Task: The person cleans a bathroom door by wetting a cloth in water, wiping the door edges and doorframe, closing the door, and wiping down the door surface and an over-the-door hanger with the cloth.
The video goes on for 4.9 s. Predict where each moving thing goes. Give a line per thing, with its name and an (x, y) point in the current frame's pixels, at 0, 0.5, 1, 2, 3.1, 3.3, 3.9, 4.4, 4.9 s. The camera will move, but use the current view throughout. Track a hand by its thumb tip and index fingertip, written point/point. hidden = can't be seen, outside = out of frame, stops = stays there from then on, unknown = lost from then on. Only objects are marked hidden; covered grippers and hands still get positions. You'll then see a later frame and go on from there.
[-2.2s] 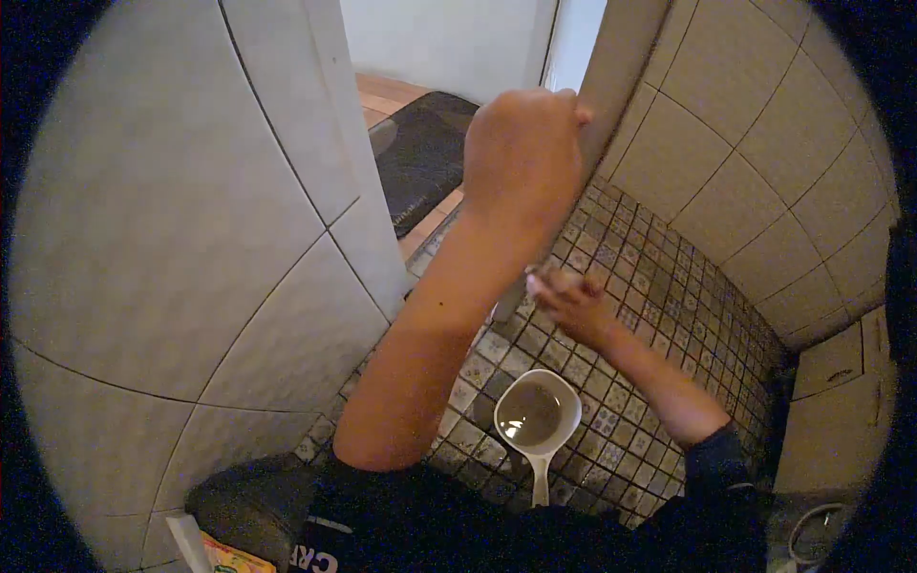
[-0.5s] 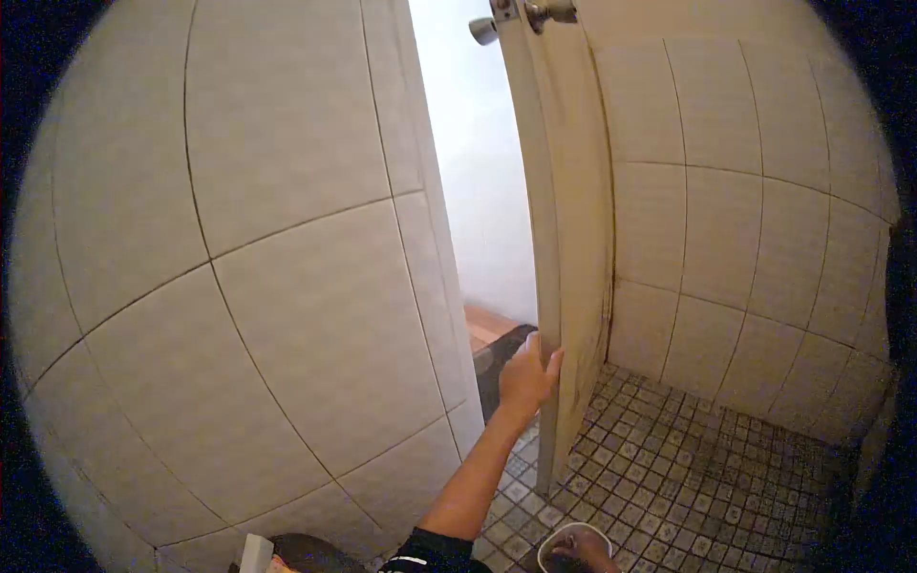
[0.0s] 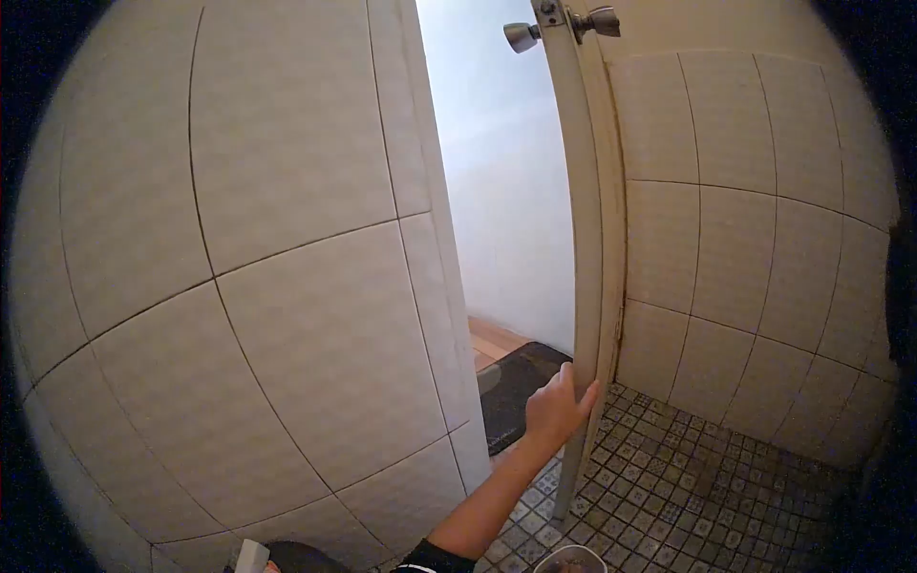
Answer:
beige bathroom door: (595, 172) (594, 104) stops
white cleaning cloth: hidden hidden (415, 23) (428, 52) (461, 259) (451, 212) (481, 347) (481, 354) (475, 322)
left hand: (596, 382)/(568, 378) (501, 423)/(497, 424) (399, 400)/(395, 394) (475, 476)/(474, 466) (498, 492)/(499, 482) (500, 499)/(503, 492) (501, 503)/(504, 495) (502, 505)/(509, 499) (493, 510)/(500, 503)
right hand: (551, 564)/(556, 558) (540, 511)/(542, 508) (416, 38)/(425, 14) (401, 83)/(418, 54) (429, 307)/(449, 256) (424, 259)/(441, 213) (453, 392)/(464, 352) (456, 404)/(464, 364) (447, 379)/(458, 333)

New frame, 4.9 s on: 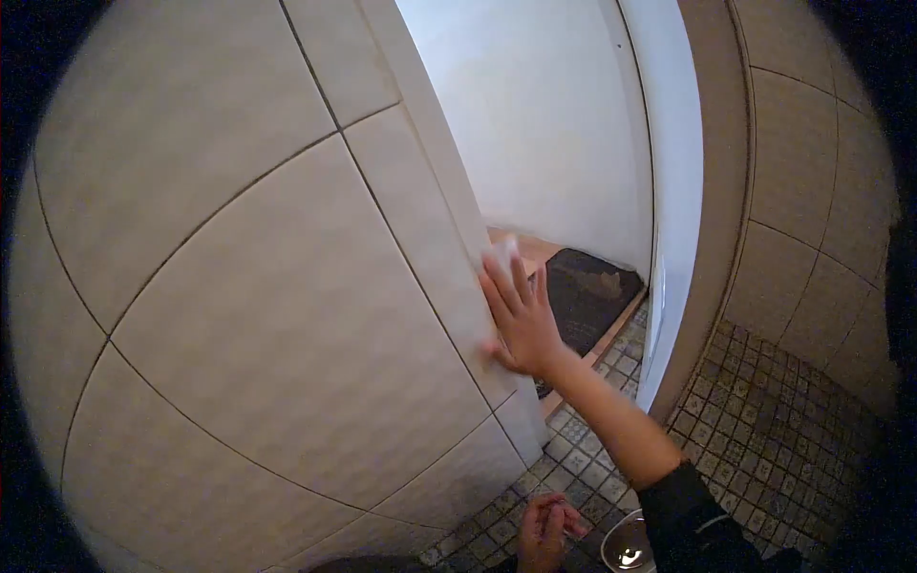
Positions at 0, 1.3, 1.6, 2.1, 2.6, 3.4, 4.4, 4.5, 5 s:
white cleaning cloth: (504, 258) (538, 368) (525, 324) (543, 399) (551, 403) (548, 414) (549, 410) (549, 409) (543, 393)
left hand: (557, 510)/(565, 496) (562, 507)/(569, 495) (566, 510)/(568, 500) (563, 509)/(567, 500) (558, 513)/(562, 503) (576, 514)/(580, 505) (560, 529)/(563, 518) (560, 529)/(567, 516) (557, 526)/(560, 517)
right hand: (477, 350)/(482, 277) (521, 420)/(519, 380) (508, 391)/(504, 343) (526, 445)/(529, 411) (543, 444)/(534, 418) (550, 431)/(550, 408) (541, 427)/(552, 423) (540, 425)/(550, 421) (538, 407)/(547, 403)

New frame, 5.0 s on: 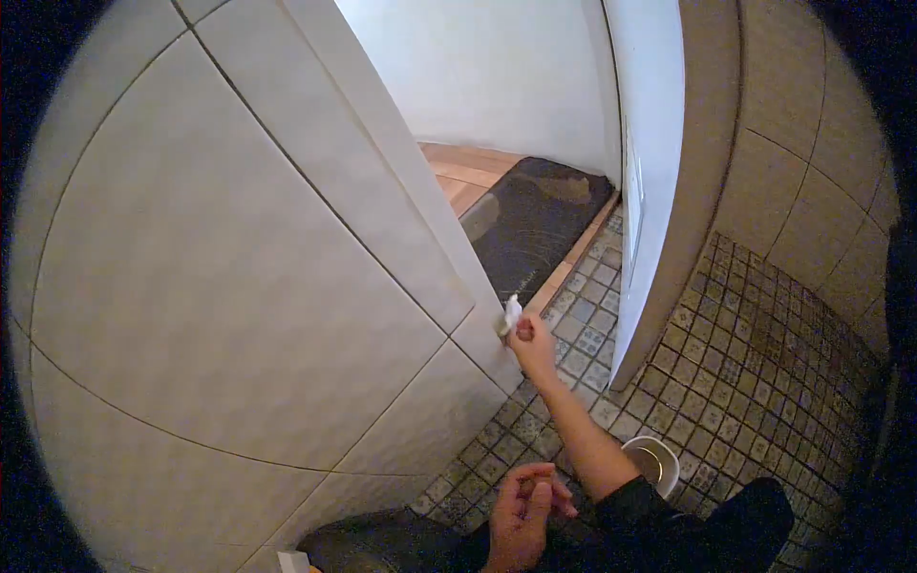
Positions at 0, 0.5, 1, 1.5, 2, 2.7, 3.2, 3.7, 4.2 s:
white cleaning cloth: (510, 314) (495, 289) (527, 347) (453, 211) (500, 283) (792, 372) (802, 379) (722, 374) hidden
white plastic water dipper: (648, 467) (648, 467) (648, 467) (648, 467) (648, 467) (650, 492) (622, 466) (600, 438) hidden
left hand: (541, 485)/(543, 470) (550, 493)/(559, 475) (527, 487)/(531, 472) (545, 478)/(548, 466) (554, 477)/(559, 477) (586, 549)/(581, 559) (588, 515)/(581, 526) (549, 484)/(539, 499) unknown
right hand: (506, 331)/(516, 325) (498, 310)/(507, 306) (523, 356)/(529, 353) (456, 240)/(470, 228) (508, 307)/(522, 295) (794, 389)/(800, 363) (830, 396)/(819, 374) (750, 377)/(724, 341) unknown

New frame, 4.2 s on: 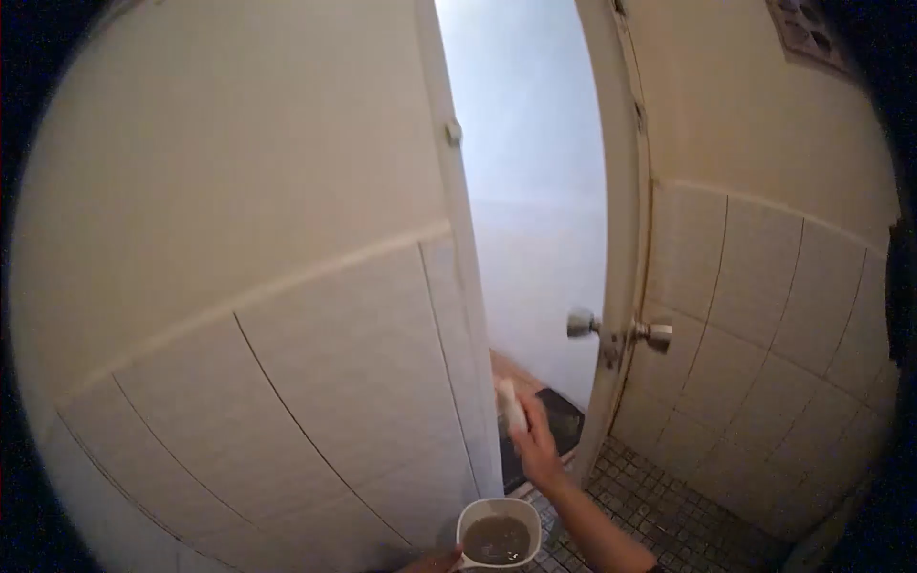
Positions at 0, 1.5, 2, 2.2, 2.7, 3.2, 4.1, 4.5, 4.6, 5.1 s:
beige bathroom door: (623, 244) (623, 244) (623, 244) (623, 244) (623, 244) (623, 244) (623, 244) (623, 244) (623, 244) (617, 173)
white cleaning cloth: (510, 405) (411, 12) (424, 40) (414, 9) outside outside outside (414, 95) (440, 111) (592, 297)
white plastic water dipper: (499, 534) (461, 379) (459, 362) (457, 360) (440, 349) (423, 338) (432, 378) (438, 424) (439, 436) (447, 482)
left hand: (459, 543)/(462, 553) (387, 376)/(404, 397) (386, 366)/(402, 388) (381, 364)/(398, 383) unknown
right hand: (508, 433)/(516, 395) (399, 26)/outside (394, 64)/(426, 29) (387, 11)/outside unknown

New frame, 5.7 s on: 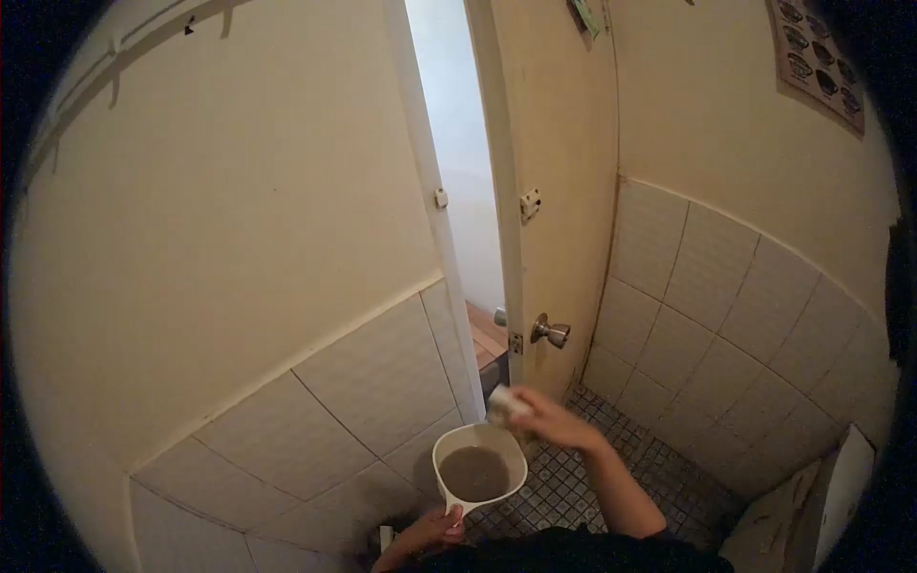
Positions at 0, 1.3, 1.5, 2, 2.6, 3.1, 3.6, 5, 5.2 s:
white cleaning cloth: (506, 407) (588, 409) (595, 385) (604, 353) (634, 394) (643, 440) (651, 432) outside outside
white plastic water dipper: (480, 464) (615, 394) (604, 377) (624, 332) (650, 370) (652, 415) (656, 442) (838, 473) (841, 470)
left hand: (460, 508)/(457, 525) (620, 431)/(619, 454) (606, 418)/(608, 441) (637, 366)/(640, 388) (678, 392)/(687, 406) (684, 435)/(691, 441) (688, 458)/(693, 463) (823, 468)/(811, 466) (833, 463)/(820, 467)
right hand: (515, 416)/(501, 403) (603, 413)/(577, 416) (605, 383)/(584, 386) (619, 366)/(601, 353) (643, 397)/(633, 396) (649, 443)/(642, 437) (658, 440)/(651, 440) outside outside

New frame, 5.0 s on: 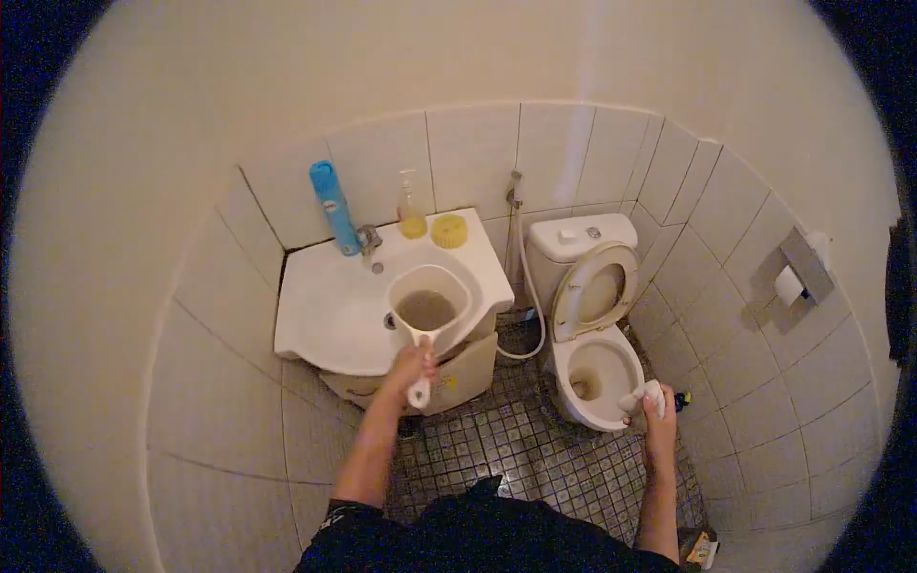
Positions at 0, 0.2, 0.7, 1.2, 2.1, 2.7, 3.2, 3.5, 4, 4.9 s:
white cleaning cloth: (645, 397) (641, 389) (634, 382) (661, 421) outside hidden hidden hidden hidden hidden
white plastic water dipper: (428, 304) (396, 286) (401, 295) (416, 292) hidden hidden hidden hidden hidden hidden
left hand: (428, 336)/(428, 359) (392, 308)/(397, 327) (398, 317)/(395, 334) (421, 293)/(405, 286) outside unknown
right hand: (645, 397)/(651, 386) (641, 386)/(646, 380) (632, 377)/(637, 373) (682, 421)/(673, 409) unknown

